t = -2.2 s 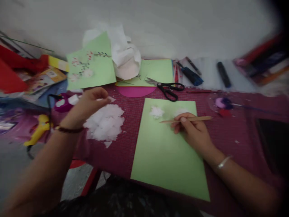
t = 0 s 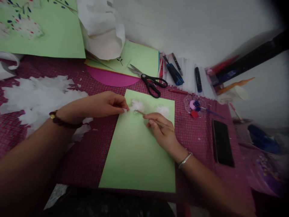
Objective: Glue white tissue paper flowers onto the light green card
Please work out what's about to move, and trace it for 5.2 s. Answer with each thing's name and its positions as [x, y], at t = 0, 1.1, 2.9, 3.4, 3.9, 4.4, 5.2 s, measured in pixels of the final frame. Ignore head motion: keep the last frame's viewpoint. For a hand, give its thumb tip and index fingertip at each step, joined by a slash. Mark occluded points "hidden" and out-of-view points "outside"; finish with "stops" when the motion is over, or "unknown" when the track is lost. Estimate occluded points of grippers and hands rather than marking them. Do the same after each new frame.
wooden craft stick: [155, 121] [151, 124] hidden [169, 123] [172, 118] [165, 120] [154, 125]
small white tissue piece: [125, 111] [133, 106] hidden hidden hidden hidden hidden
small white tissue piece: hidden hidden hidden hidden [101, 112] [130, 109] [137, 117]
left hand: [125, 111]/[125, 113] [133, 102]/[132, 106] outside/[5, 122] [21, 133]/[17, 135] [102, 115]/[100, 120] [132, 109]/[129, 112] [132, 117]/[132, 120]
right hand: [150, 121]/[144, 119] [150, 126]/[143, 125] unknown

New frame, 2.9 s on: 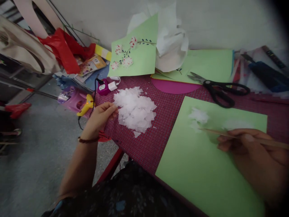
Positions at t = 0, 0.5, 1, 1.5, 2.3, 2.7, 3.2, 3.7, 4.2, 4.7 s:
wooden craft stick: hidden [262, 143] [270, 137] [252, 137] [228, 139] [249, 141] [258, 141] [242, 129] [248, 129] [247, 134]
small white tissue piece: hidden hidden [173, 113] [195, 115] [201, 124] [203, 122] [194, 106] [195, 113] [200, 118] [200, 116]
left hand: [118, 107]/[117, 111] [120, 118]/[117, 119] [174, 115]/[171, 119] [198, 115]/[193, 118] [196, 124]/[195, 126] [193, 123]/[196, 125] [198, 107]/[188, 108] [196, 113]/[193, 114] [197, 121]/[200, 118] [198, 118]/[199, 114]

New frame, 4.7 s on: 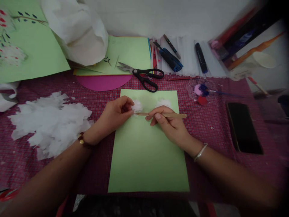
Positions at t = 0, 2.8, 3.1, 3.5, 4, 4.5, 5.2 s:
wooden craft stick: [161, 115] [169, 117] [169, 117] [170, 110] [172, 108] [178, 110] [165, 116]
small white tissue piece: hidden hidden outside [113, 108] [134, 117] [139, 109] [135, 111]
left hand: [133, 112]/[133, 107] [38, 145]/[41, 143] [2, 150]/[2, 152] [120, 112]/[115, 112] [133, 119]/[134, 118] [136, 112]/[136, 112] [133, 109]/[131, 112]
right hand: [155, 114]/[149, 119] [158, 116]/[156, 116] [159, 114]/[157, 115] [166, 108]/[161, 108] [170, 104]/[162, 106] [175, 106]/[168, 109] [159, 115]/[154, 118]

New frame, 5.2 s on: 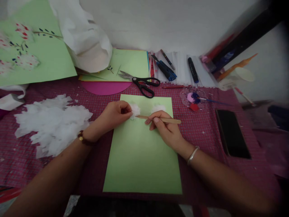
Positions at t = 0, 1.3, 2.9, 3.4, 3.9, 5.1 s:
wooden craft stick: [159, 119] [160, 118] hidden hidden [196, 143] [141, 135]
left hand: [131, 113]/[130, 115] [133, 112]/[136, 115] outside [26, 123]/[25, 129] outside [126, 142]/[126, 134]

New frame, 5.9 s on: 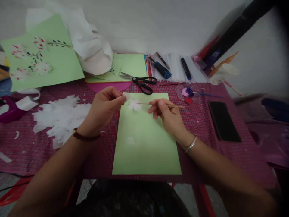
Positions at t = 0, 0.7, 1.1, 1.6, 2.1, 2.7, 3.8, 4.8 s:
wooden craft stick: [161, 105] [154, 106] [158, 105] [152, 111] [151, 111] [158, 107] [157, 105] [156, 109]
small white tissue piece: [127, 96] [130, 109] [135, 109] [134, 109] [133, 108] hidden hidden hidden
small white tissue square: [131, 140] [131, 140] [131, 140] [131, 140] [131, 140] [131, 140] [132, 110] hidden
left hand: [129, 99]/[121, 102] [130, 109]/[129, 110] [132, 112]/[132, 114] [133, 110]/[132, 112] [131, 106]/[132, 109] [130, 128]/[130, 127] [132, 112]/[130, 113] [130, 101]/[130, 99]
right hand: [158, 100]/[151, 104] [150, 102]/[145, 107] [155, 101]/[149, 105] [148, 109]/[142, 112] [146, 111]/[140, 111] [155, 102]/[150, 108] [153, 101]/[148, 105] [150, 108]/[145, 111]

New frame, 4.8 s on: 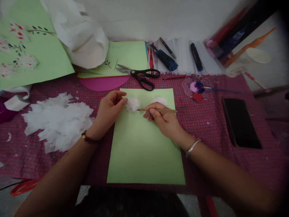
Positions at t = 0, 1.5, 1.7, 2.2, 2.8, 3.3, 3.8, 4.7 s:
wooden craft stick: [157, 110] [163, 108] [162, 108] [163, 109] [160, 110] [160, 111] [159, 110] [156, 112]
small white tissue piece: hidden hidden hidden [87, 106] [78, 112] [72, 114] [84, 113] [90, 118]
left hand: [127, 100]/[127, 97] [83, 123]/[82, 120] [69, 117]/[71, 121] [88, 108]/[81, 103] [79, 106]/[81, 109] [78, 114]/[72, 109] [87, 113]/[85, 114] [84, 115]/[91, 116]
right hand: [150, 108]/[144, 112] [155, 106]/[152, 110] [155, 106]/[151, 110] [155, 104]/[151, 110] [153, 106]/[151, 111] [153, 106]/[150, 112] [152, 106]/[150, 112] [150, 109]/[147, 113]

